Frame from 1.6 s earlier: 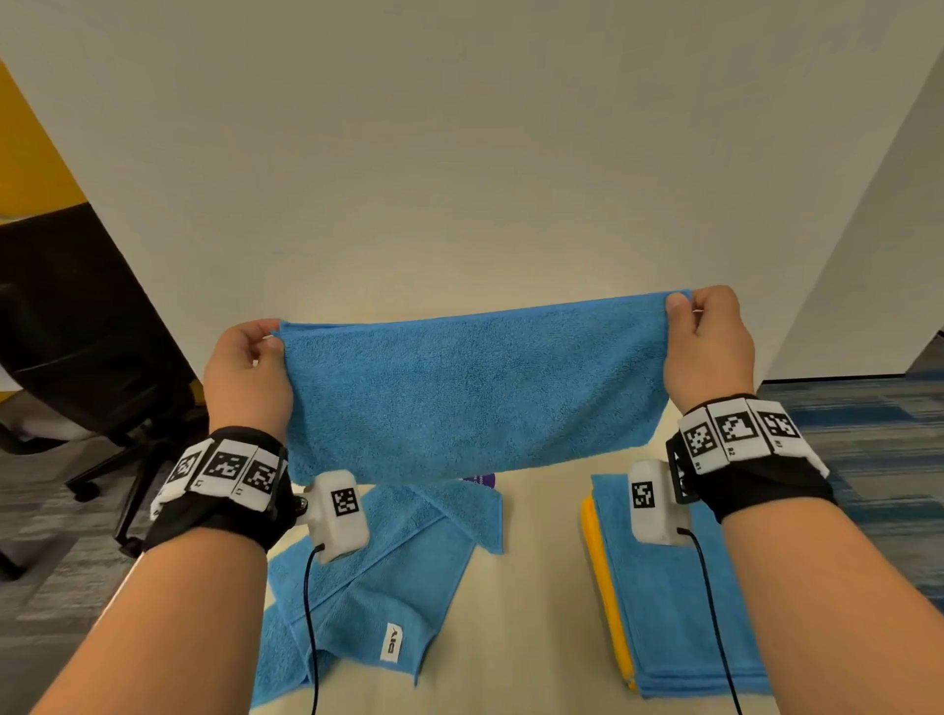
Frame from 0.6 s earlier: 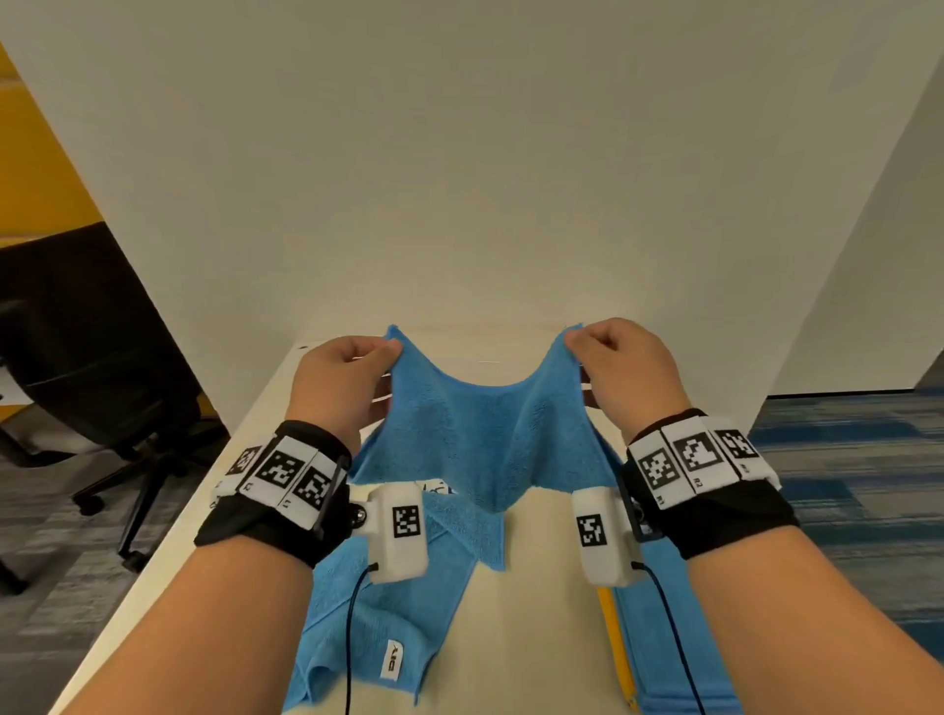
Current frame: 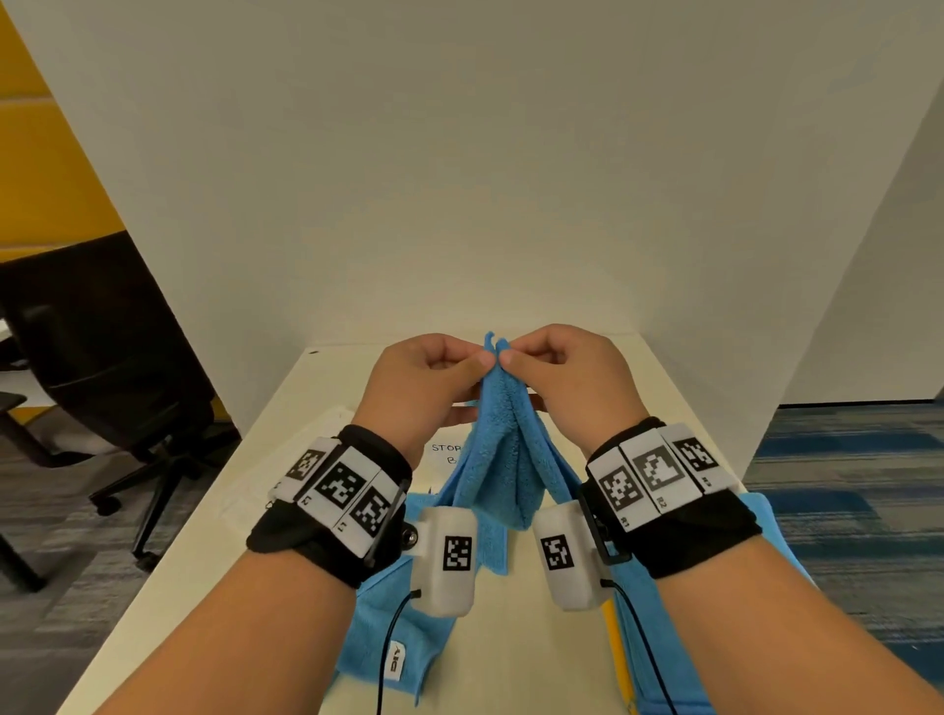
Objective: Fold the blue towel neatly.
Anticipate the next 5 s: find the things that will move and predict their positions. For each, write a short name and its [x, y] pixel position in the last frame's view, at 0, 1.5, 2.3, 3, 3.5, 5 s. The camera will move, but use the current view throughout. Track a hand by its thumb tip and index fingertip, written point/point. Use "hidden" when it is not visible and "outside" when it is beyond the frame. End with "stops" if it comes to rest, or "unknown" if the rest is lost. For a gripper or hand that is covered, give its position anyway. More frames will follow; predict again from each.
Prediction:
blue terry towel: [504, 442] [503, 440] [498, 430] [454, 443] [418, 418] [420, 342]
left hand: [486, 354]/[488, 360] [506, 355]/[507, 369] [447, 385]/[502, 366] [426, 346]/[445, 346] [376, 315]/[394, 313] [350, 251]/[364, 255]
right hand: [500, 350]/[501, 355] [511, 343]/[504, 340] [502, 366]/[502, 344] [483, 420]/[482, 390] [478, 385]/[489, 394] [490, 362]/[492, 378]

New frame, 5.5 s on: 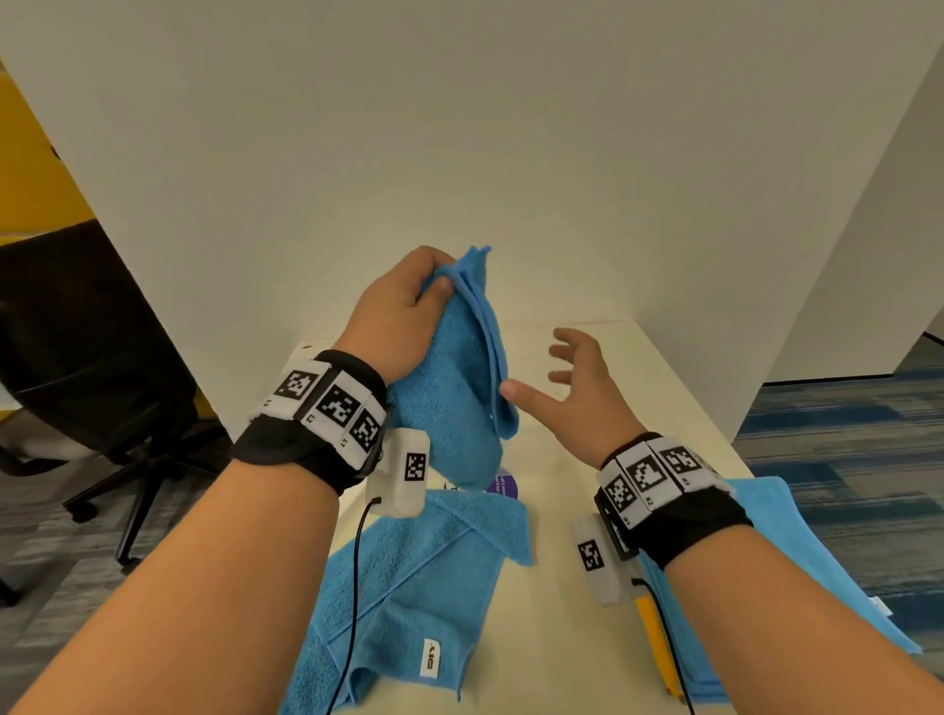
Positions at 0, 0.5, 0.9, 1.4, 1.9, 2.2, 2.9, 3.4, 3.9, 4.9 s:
blue terry towel: [457, 376] [480, 415] [490, 419] [505, 389] [472, 436] [444, 486] [592, 506] [716, 517] [745, 557] [732, 582]
left hand: [447, 273]/[460, 279] [481, 322]/[499, 321] [489, 379]/[484, 330] [413, 310]/[428, 321] [413, 311]/[421, 322] [481, 383]/[491, 390] [544, 484]/[528, 467] [635, 437]/[642, 443] [686, 557]/[666, 532] [728, 652]/[670, 517]
right hand: [502, 380]/[552, 326] [519, 369]/[526, 350] [530, 331]/[545, 354] [592, 314]/[594, 342] [586, 376]/[585, 411] [484, 418]/[502, 374] [666, 405]/[675, 436] [804, 462]/[805, 503] [792, 545]/[794, 546] [754, 632]/[758, 515]

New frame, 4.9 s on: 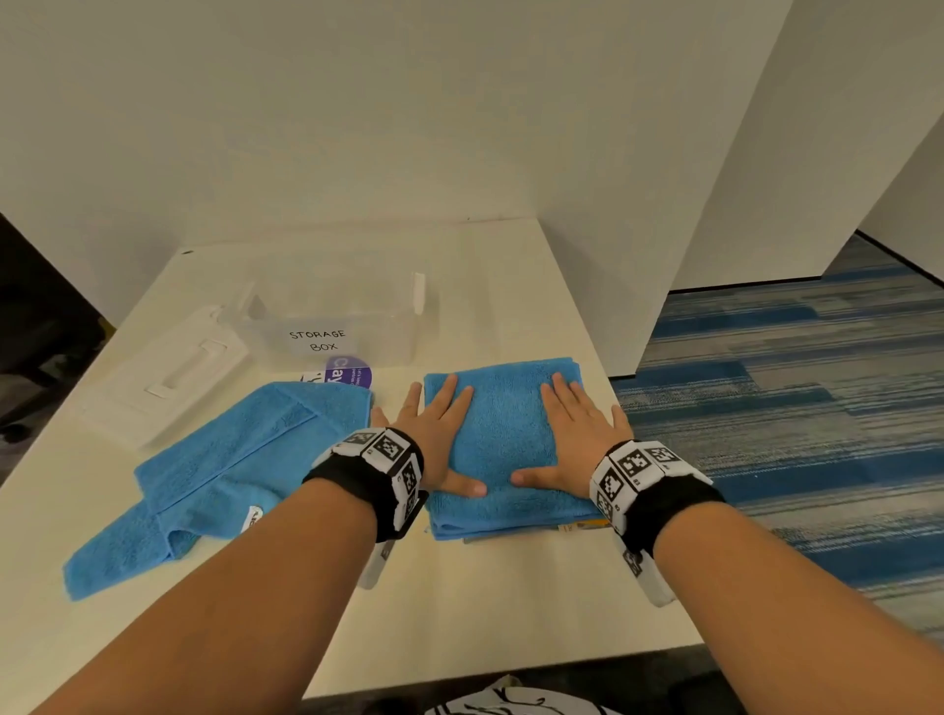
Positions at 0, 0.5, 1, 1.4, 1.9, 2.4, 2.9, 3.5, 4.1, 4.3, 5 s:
blue terry towel: [504, 439] [504, 441] [513, 448] [468, 453] stops
blue towel with white tag: [229, 469] [229, 469] [229, 469] [229, 469] [229, 469] [229, 469] [219, 445] [143, 420] [139, 346] [150, 298] [170, 323]
left hand: [487, 495]/[469, 388] [479, 513]/[467, 396] [473, 510]/[463, 392] [409, 453]/[399, 369] [240, 477]/[238, 458] [213, 484]/[222, 465] [217, 469]/[221, 463] [230, 388]/[223, 359] [126, 282]/[149, 277] [90, 259]/[102, 269] [70, 224]/[81, 240]
right hand: [509, 477]/[548, 383] [516, 480]/[558, 386] [517, 382]/[551, 358] [440, 363]/[465, 353] [313, 409]/[336, 402] [315, 443]/[334, 433] [339, 420]/[342, 427] [250, 305]/[266, 331] [265, 135]/[278, 183] [332, 84]/[338, 141] [408, 129]/[404, 179]

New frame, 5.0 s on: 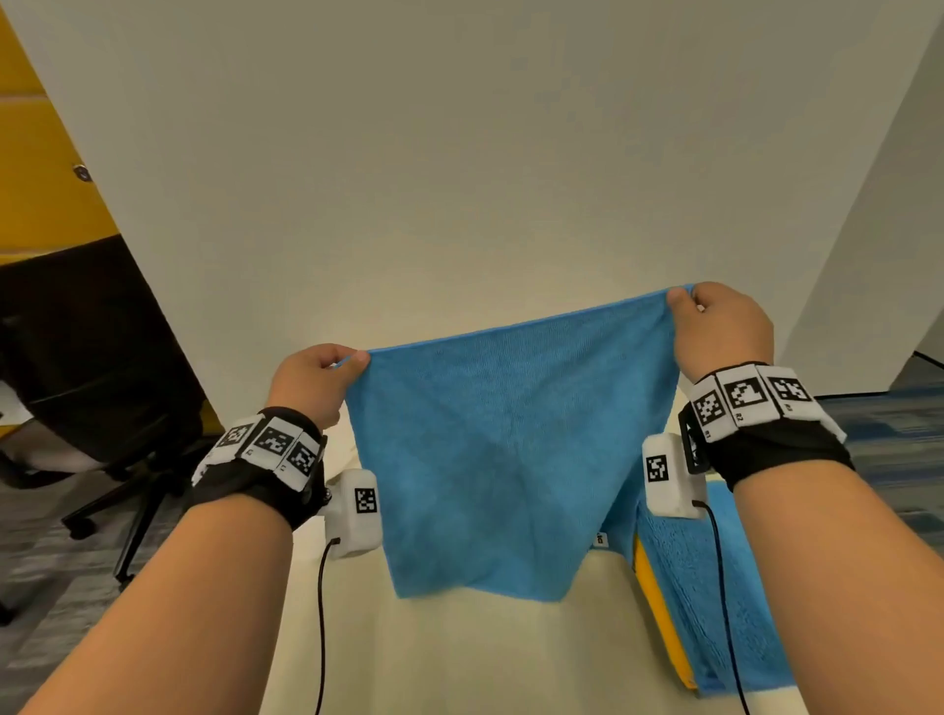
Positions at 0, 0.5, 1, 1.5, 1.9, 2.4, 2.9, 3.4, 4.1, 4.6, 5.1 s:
blue towel with white tag: [509, 450] [545, 432] [562, 434] [524, 441] [509, 422] [519, 432] [527, 456] [542, 447] [511, 431] [482, 419] [490, 398]
left hand: [364, 351]/[368, 364] [372, 339]/[389, 325] [494, 329]/[505, 314] [348, 334]/[372, 329] [344, 349]/[360, 343] [492, 353]/[489, 346] [496, 353]/[499, 332] [522, 349]/[526, 335] [478, 300]/[492, 297] [417, 262]/[431, 257] [314, 341]/[318, 340]
right hand: [688, 286]/[695, 326] [692, 290]/[709, 287] [579, 310]/[578, 290] [656, 321]/[635, 304] [632, 317]/[638, 340] [526, 353]/[519, 351] [516, 346]/[515, 336] [533, 337]/[538, 321] [502, 407]/[496, 381] [523, 508]/[548, 509] [627, 359]/[640, 384]

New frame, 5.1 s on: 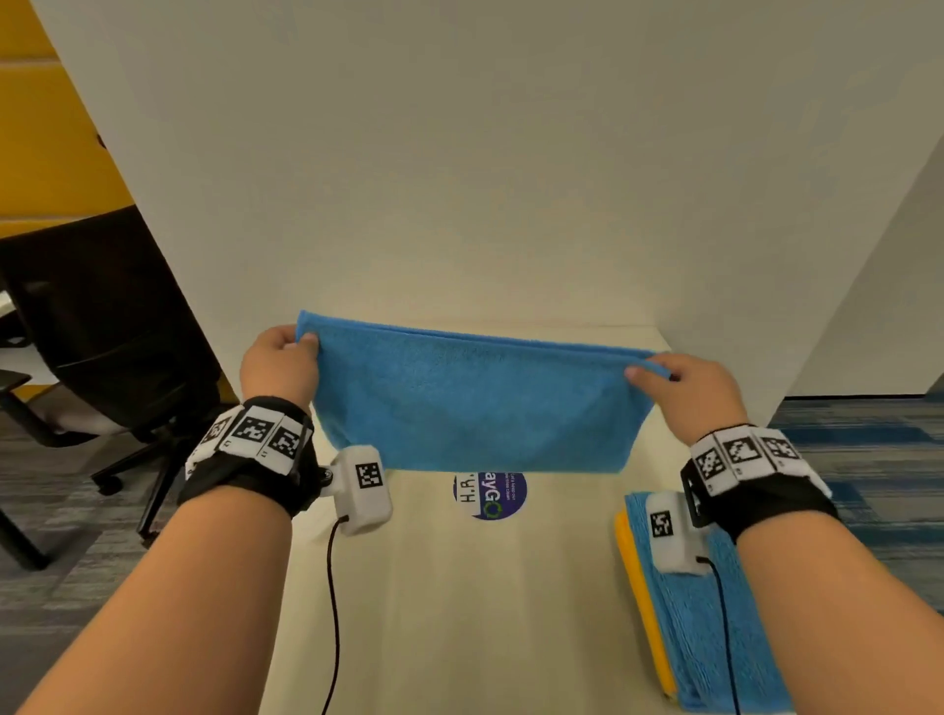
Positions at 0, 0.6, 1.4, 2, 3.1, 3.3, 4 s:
blue towel with white tag: [479, 401] [517, 394] [498, 398] [508, 437] [511, 439] [513, 440] [478, 433]
left hand: [307, 329]/[313, 327] [326, 361]/[337, 360] [314, 341]/[321, 345] [456, 344]/[450, 360] [497, 340]/[506, 359] [492, 345]/[508, 356] [466, 334]/[476, 333]
right hand: [634, 362]/[645, 389] [688, 291]/[681, 333] [672, 316]/[675, 309] [570, 339]/[562, 358] [514, 356]/[514, 346] [521, 353]/[514, 344] [523, 367]/[529, 358]

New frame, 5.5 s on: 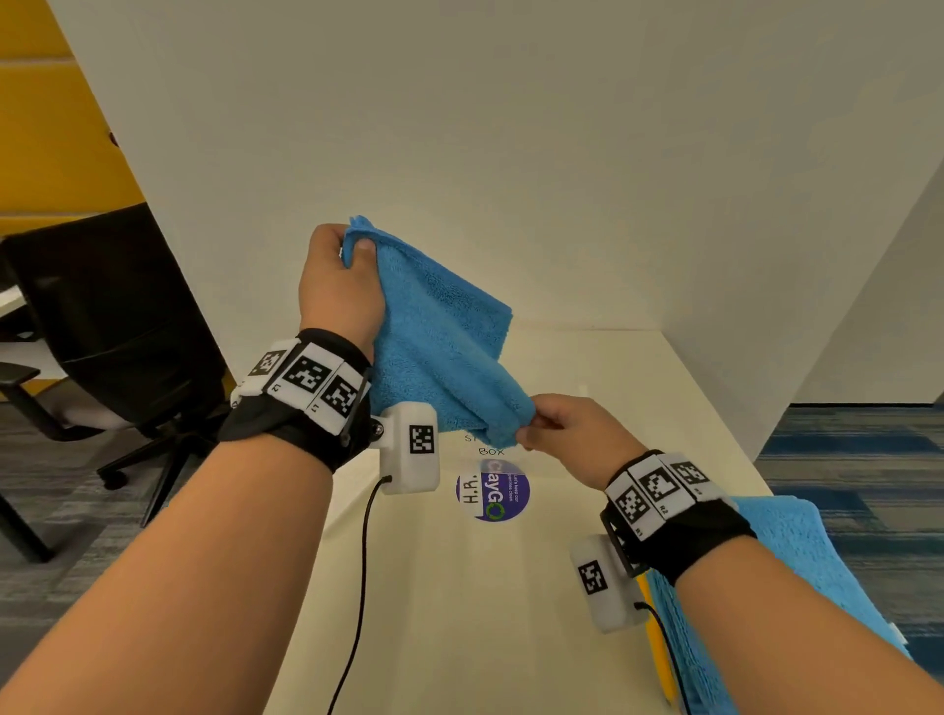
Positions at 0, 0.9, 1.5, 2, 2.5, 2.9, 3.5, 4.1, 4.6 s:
blue towel with white tag: [435, 339] [438, 356] [427, 370] [465, 420] [484, 435] [501, 407] [460, 439] [478, 429] [457, 438]
left hand: [356, 233]/[366, 241] [347, 261]/[353, 271] [365, 248]/[375, 250] [481, 311]/[491, 309] [501, 357]/[487, 334] [450, 351]/[432, 366] [485, 396]/[483, 389] [439, 406]/[443, 391] [409, 371]/[405, 388]
right hand: [518, 434]/[504, 425] [512, 424]/[496, 386] [512, 467]/[520, 470] [502, 378]/[522, 339] [529, 346]/[545, 387] [582, 334]/[585, 382] [482, 418]/[492, 354] [495, 351]/[506, 373] [520, 357]/[535, 397]

